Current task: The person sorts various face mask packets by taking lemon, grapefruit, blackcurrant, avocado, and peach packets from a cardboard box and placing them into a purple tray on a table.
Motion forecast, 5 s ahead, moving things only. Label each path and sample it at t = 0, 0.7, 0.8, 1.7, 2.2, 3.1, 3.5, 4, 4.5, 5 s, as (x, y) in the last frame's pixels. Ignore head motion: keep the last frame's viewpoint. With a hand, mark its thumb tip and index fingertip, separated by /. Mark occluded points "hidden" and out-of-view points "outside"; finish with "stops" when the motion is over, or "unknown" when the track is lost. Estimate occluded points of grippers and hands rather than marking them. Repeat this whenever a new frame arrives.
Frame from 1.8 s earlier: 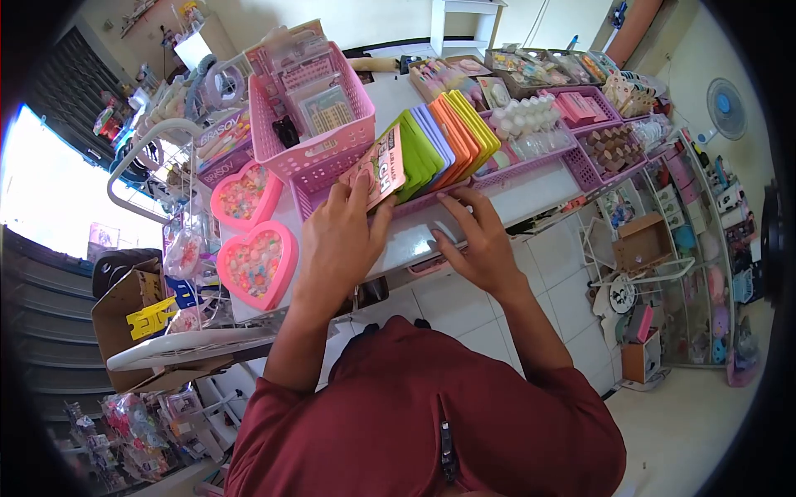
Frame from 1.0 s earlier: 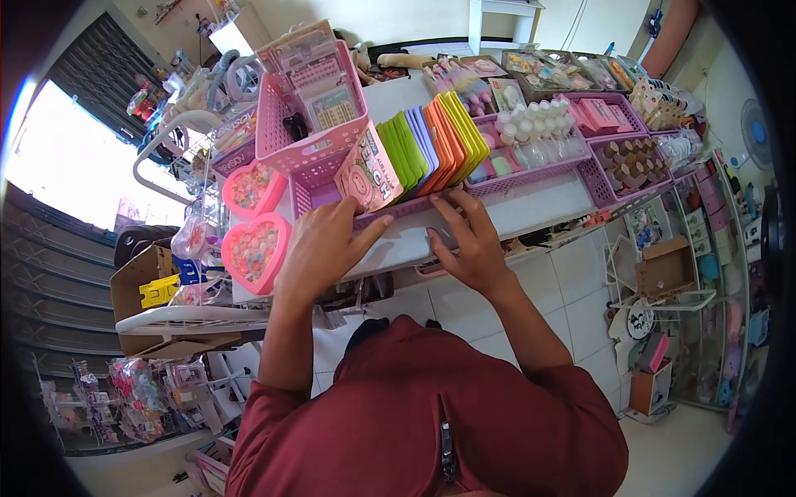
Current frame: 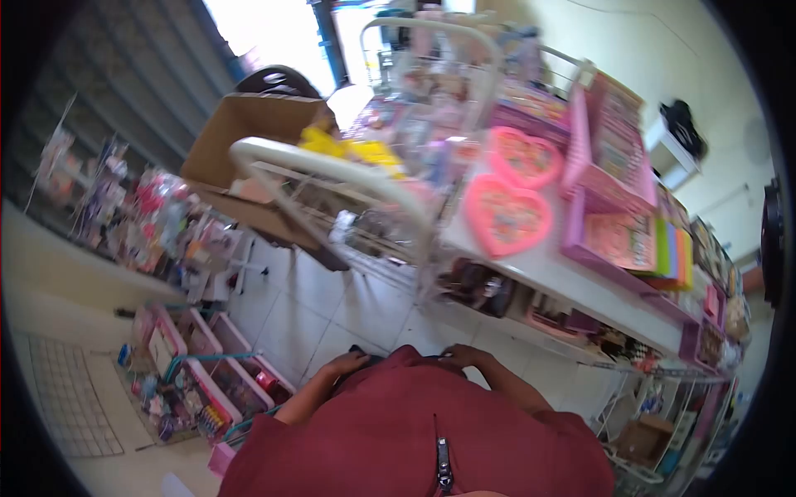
peach face mask packet: hidden hidden (213, 179) (266, 195) (241, 164) (177, 216) (182, 220) (203, 234) (372, 344) (455, 327)
peach face mask packet: hidden hidden hidden hidden (201, 170) (254, 193) (213, 154) (196, 203) (477, 361) (647, 230)
left hand: (371, 360)/(365, 360) (217, 227)/(210, 210) (210, 200)/(202, 179) (207, 211)/(205, 186) (193, 202)/(188, 179) (168, 213)/(171, 208) (172, 217)/(178, 207) (191, 233)/(204, 220) (356, 353)/(376, 350) (454, 333)/(465, 331)
right hand: (437, 360)/(440, 355) (187, 173)/(186, 172) (199, 134)/(200, 133) (268, 203)/(262, 188) (235, 163)/(242, 162) (237, 192)/(239, 189) (212, 155)/(210, 144) (194, 218)/(189, 204) (470, 399)/(490, 375) (663, 238)/(665, 216)

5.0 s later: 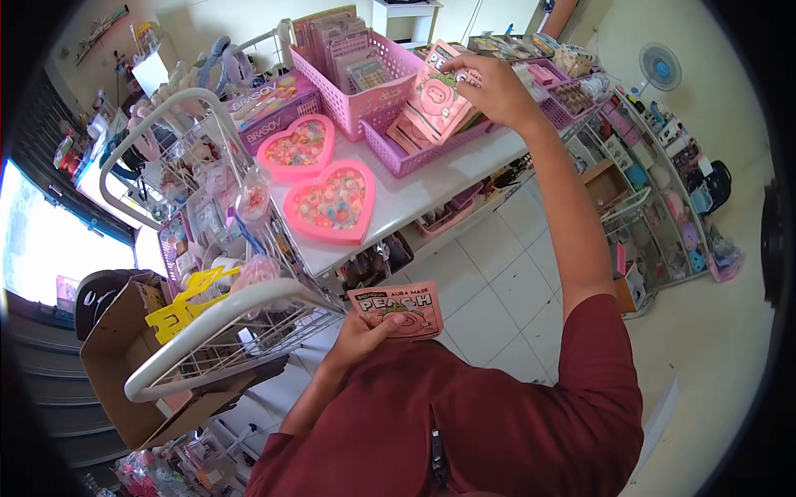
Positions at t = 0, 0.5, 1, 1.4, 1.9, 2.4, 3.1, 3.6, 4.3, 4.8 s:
peach face mask packet: (397, 312) (430, 255) (456, 166) (437, 94) (420, 124) (421, 138) (428, 115) (428, 115) hidden hidden
peach face mask packet: (444, 92) (418, 116) (436, 94) (436, 94) hidden hidden hidden hidden hidden hidden
left hand: (402, 319)/(406, 307) (433, 259)/(436, 245) (443, 213)/(435, 191) (447, 217)/(441, 178) (443, 200)/(435, 176) (438, 202)/(427, 186) (398, 321)/(395, 321) (368, 438)/(372, 433) (167, 449)/(143, 447) (168, 441)/(146, 433)
right hand: (463, 83)/(448, 67) (437, 116)/(424, 99) (480, 141)/(460, 134) (453, 83)/(448, 70) (419, 118)/(412, 105) (425, 146)/(414, 146) (432, 304)/(426, 312) (417, 310)/(423, 306) (156, 427)/(140, 410) (172, 405)/(167, 405)

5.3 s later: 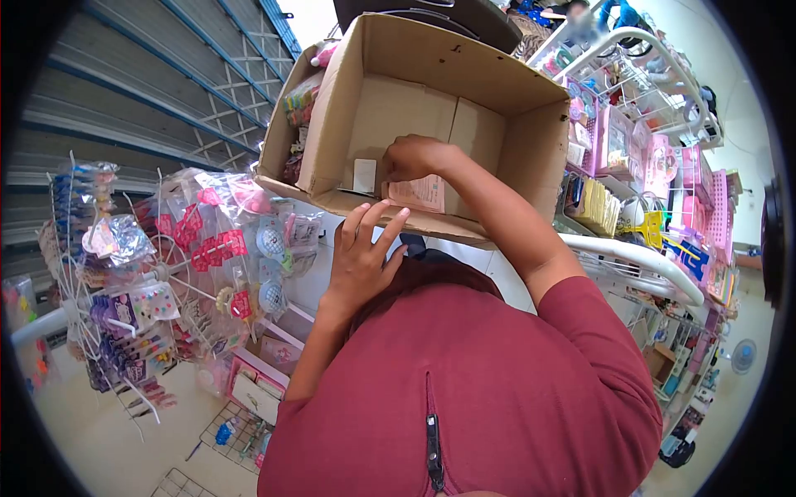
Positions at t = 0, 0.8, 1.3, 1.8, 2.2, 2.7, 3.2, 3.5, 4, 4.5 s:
peach face mask packet: (414, 190) (370, 192) (316, 251) (325, 257) (347, 259) (380, 253) (412, 238) (519, 285) (621, 387) (657, 362)
peach face mask packet: hidden (439, 179) (417, 190) (424, 168) (400, 151) (450, 284) (473, 253) (504, 278) (604, 371) (640, 350)
peach face mask packet: hidden hidden hidden hidden (409, 169) (451, 304) (478, 264) (510, 291) (609, 379) (645, 355)
left hand: (400, 249)/(406, 214) (336, 218)/(327, 197) (286, 254)/(286, 248) (298, 256)/(296, 253) (321, 248)/(327, 239) (355, 215)/(367, 207) (390, 208)/(398, 214) (497, 280)/(491, 225) (607, 380)/(608, 371) (642, 359)/(642, 351)
right hand: (393, 178)/(398, 173) (385, 108)/(371, 100) (382, 182)/(382, 179) (385, 199)/(387, 194) (407, 150)/(418, 142) (421, 236)/(431, 222) (524, 226)/(488, 192) (547, 280)/(535, 260) (620, 386)/(624, 378) (653, 360)/(656, 353)

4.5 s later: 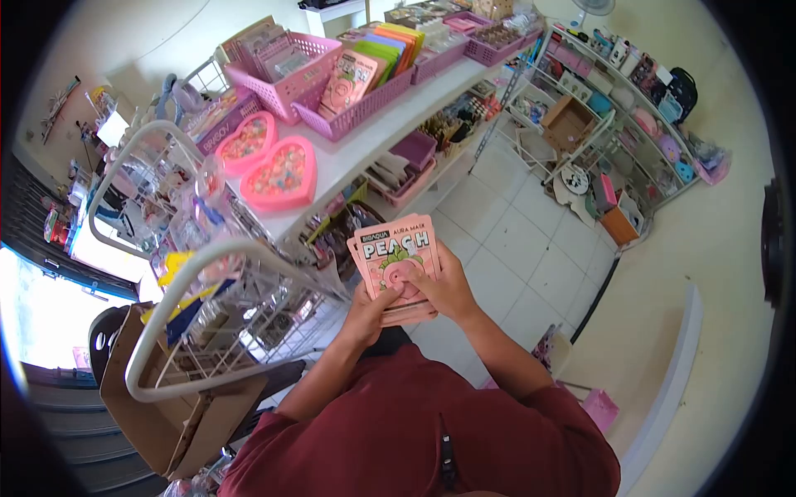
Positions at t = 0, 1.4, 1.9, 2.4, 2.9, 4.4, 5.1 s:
peach face mask packet: (399, 265) (340, 66) (340, 66) hidden hidden hidden hidden
peach face mask packet: (398, 271) (371, 211) (373, 184) (358, 47) (329, 90) hidden hidden
peach face mask packet: (394, 276) (356, 200) (360, 194) (363, 199) (364, 202) (336, 84) (337, 84)
left hand: (397, 284)/(401, 267) (373, 210)/(369, 203) (353, 198)/(368, 190) (353, 207)/(367, 202) (355, 207)/(376, 209) (364, 195)/(379, 188) (367, 245)/(369, 238)
right hand: (403, 265)/(410, 242) (348, 69)/(348, 41) (382, 132)/(389, 132) (370, 13)/(370, 1) (334, 78)/(328, 65) (341, 104)/(337, 83) (370, 94)/(361, 77)

